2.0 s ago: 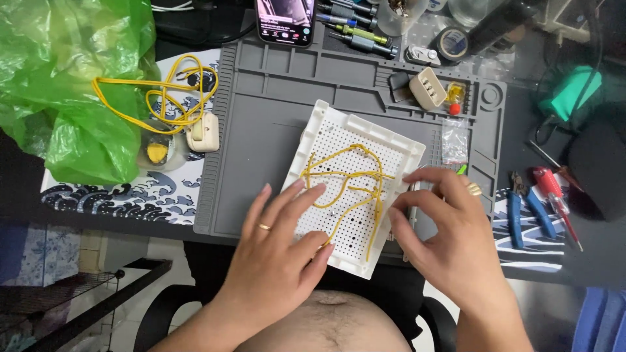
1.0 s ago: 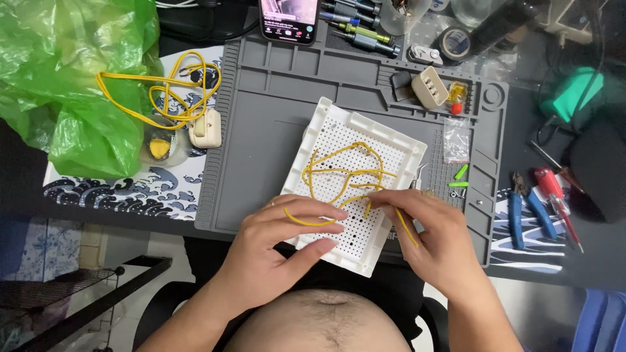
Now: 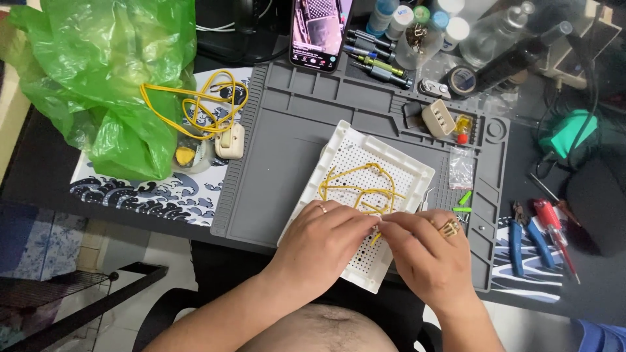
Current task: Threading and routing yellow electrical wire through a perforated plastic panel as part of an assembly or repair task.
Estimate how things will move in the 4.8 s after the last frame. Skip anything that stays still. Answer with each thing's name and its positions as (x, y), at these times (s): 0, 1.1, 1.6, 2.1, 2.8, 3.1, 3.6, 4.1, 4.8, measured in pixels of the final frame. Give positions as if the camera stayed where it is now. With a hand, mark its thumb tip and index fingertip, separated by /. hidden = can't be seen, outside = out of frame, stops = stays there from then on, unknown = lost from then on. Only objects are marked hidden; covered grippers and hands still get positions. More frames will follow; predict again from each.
yellow wire threaded through the panel: (364, 194) (360, 198) (363, 199) (365, 197) (363, 200) (363, 202) (366, 202) (364, 199) (367, 206)
left hand: (362, 229)/(376, 221) (349, 227)/(342, 248) (359, 228)/(356, 247) (346, 257)/(366, 235) (346, 229)/(349, 234) (336, 239)/(336, 242) (318, 234)/(325, 239) (308, 246)/(330, 233) (330, 262)/(349, 259)
right hand: (390, 226)/(384, 224) (392, 238)/(372, 238) (398, 243)/(377, 247) (390, 234)/(376, 238) (398, 229)/(409, 227) (414, 208)/(429, 219) (423, 195)/(428, 200) (410, 187)/(416, 184) (394, 195)/(403, 185)

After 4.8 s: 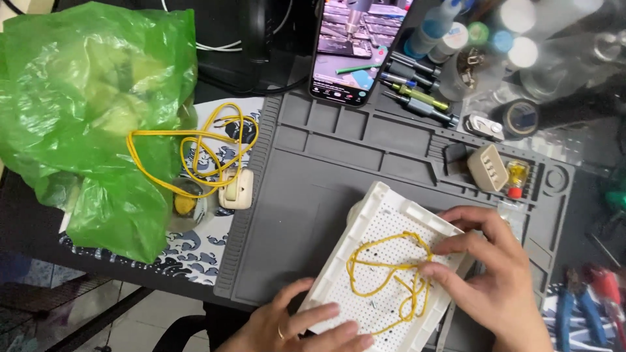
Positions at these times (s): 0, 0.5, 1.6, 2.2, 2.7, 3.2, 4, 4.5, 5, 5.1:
left hand: (343, 334)/(367, 343) (329, 336)/(361, 340) outside/(351, 322) outside/(353, 321) outside/(353, 318) outside/(355, 311) stops
right hand: (424, 267)/(436, 253) (421, 269)/(433, 255) (423, 268)/(438, 256) (426, 266)/(442, 258) (427, 266)/(442, 256) (417, 276)/(440, 228) (417, 278)/(438, 225) stops

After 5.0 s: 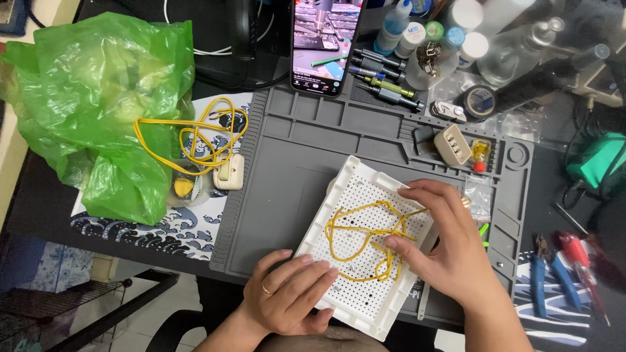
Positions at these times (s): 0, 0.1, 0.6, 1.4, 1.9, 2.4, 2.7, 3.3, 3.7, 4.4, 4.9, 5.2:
right hand: (387, 241)/(403, 192) (388, 240)/(402, 192) (380, 249)/(403, 193) (420, 212)/(412, 215) (424, 210)/(410, 209) (422, 210)/(411, 209) (421, 211)/(409, 208) (419, 213)/(415, 203) (414, 213)/(414, 194) stops

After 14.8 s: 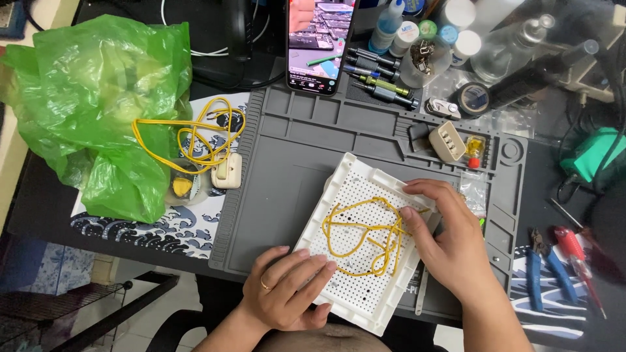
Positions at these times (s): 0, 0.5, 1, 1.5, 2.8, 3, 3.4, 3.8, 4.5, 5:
white perforated plastic panel: (363, 244) (364, 245) (363, 244) (364, 244) (366, 243) (366, 245) (361, 250) (360, 250) (350, 253) (348, 253)
yellow wire threaded through the panel: (366, 235) (366, 235) (365, 234) (365, 235) (367, 234) (366, 236) (359, 245) (359, 245) (349, 240) (350, 242)
left hand: (327, 308)/(334, 265) (329, 308)/(334, 265) (328, 307)/(334, 263) (327, 308)/(334, 262) (327, 307)/(332, 269) (327, 307)/(329, 274) (337, 271)/(337, 257) (336, 238)/(331, 234) (282, 234)/(296, 244) (279, 242)/(297, 241)
right hand: (407, 209)/(408, 192) (406, 209)/(406, 192) (404, 211)/(407, 192) (399, 216)/(405, 194) (410, 214)/(418, 205) (412, 214)/(417, 217) (404, 291)/(406, 285) outside/(373, 331) (371, 260)/(377, 244) (378, 253)/(363, 245)

